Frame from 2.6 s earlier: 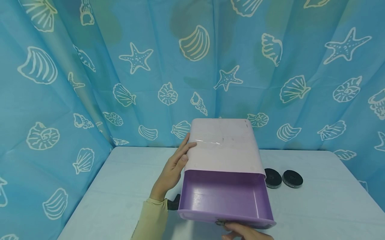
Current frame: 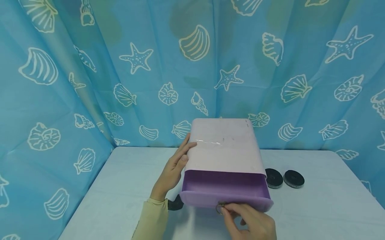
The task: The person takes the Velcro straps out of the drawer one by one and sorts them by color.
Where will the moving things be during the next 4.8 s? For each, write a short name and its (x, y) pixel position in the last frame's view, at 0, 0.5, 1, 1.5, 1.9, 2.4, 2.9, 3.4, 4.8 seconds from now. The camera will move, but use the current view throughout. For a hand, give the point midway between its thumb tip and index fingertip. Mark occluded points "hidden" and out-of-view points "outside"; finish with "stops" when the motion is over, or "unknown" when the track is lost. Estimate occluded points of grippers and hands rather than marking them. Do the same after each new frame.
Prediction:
purple top drawer: (226, 191) (226, 186) (226, 182) (226, 179) stops
blue middle drawer: hidden hidden (213, 190) (213, 190) (213, 190) (213, 190) (213, 190) (213, 190) (221, 189)
right hand: (222, 205) (225, 196) (225, 190) (225, 185) (226, 182) (226, 182) (229, 185) (229, 191) (224, 194)

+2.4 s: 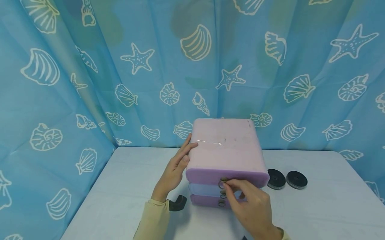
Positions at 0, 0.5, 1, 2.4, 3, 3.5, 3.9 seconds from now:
blue middle drawer: (215, 190) (215, 190) (215, 190) (223, 190) (224, 191) (224, 191) (224, 197)
right hand: (228, 183) (230, 186) (231, 192) (225, 195) (225, 196) (226, 197) (224, 205)

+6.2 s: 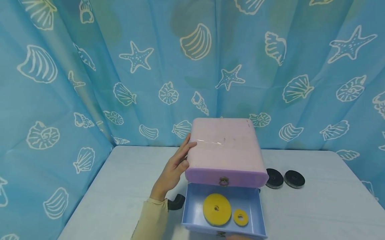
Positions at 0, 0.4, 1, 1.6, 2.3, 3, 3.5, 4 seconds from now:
large yellow Velcro roll: (217, 209) (217, 209) (217, 209) (220, 208) (219, 207) (216, 206) (220, 210) (233, 208)

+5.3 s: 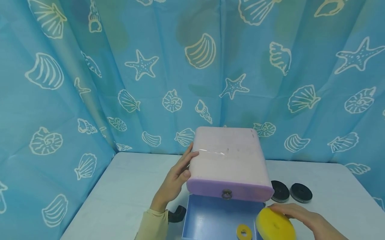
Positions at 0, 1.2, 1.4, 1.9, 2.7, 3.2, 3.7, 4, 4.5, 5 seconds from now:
large yellow Velcro roll: (276, 226) (284, 214) stops
right hand: (275, 218) (284, 210) (284, 210) (284, 212) (280, 212) (281, 213) (284, 207) (280, 207) (271, 214) (260, 219)

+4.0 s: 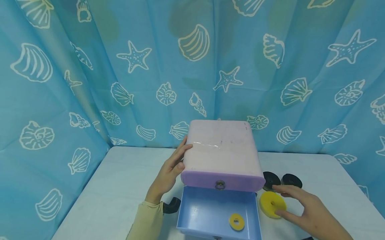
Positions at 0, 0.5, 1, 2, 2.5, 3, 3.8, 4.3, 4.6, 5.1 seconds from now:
small yellow Velcro roll: (236, 222) (236, 222) (236, 222) (236, 222) (236, 222) (237, 222) (238, 216) (254, 211) (264, 207) (278, 200)
right hand: (271, 197) (262, 203) (252, 208) (235, 219) (236, 221) (236, 224) (238, 215) (252, 209) (262, 205) (277, 199)

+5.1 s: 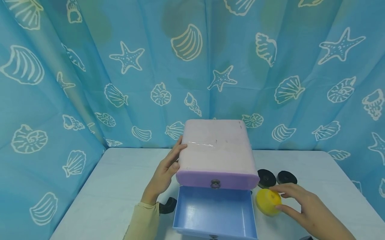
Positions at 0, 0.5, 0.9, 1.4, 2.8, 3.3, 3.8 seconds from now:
small yellow Velcro roll: (273, 197) (281, 194) (285, 194) (290, 195) (289, 200) stops
right hand: (272, 196) (279, 193) (283, 192) (287, 194) (289, 200) (283, 192) (275, 192)

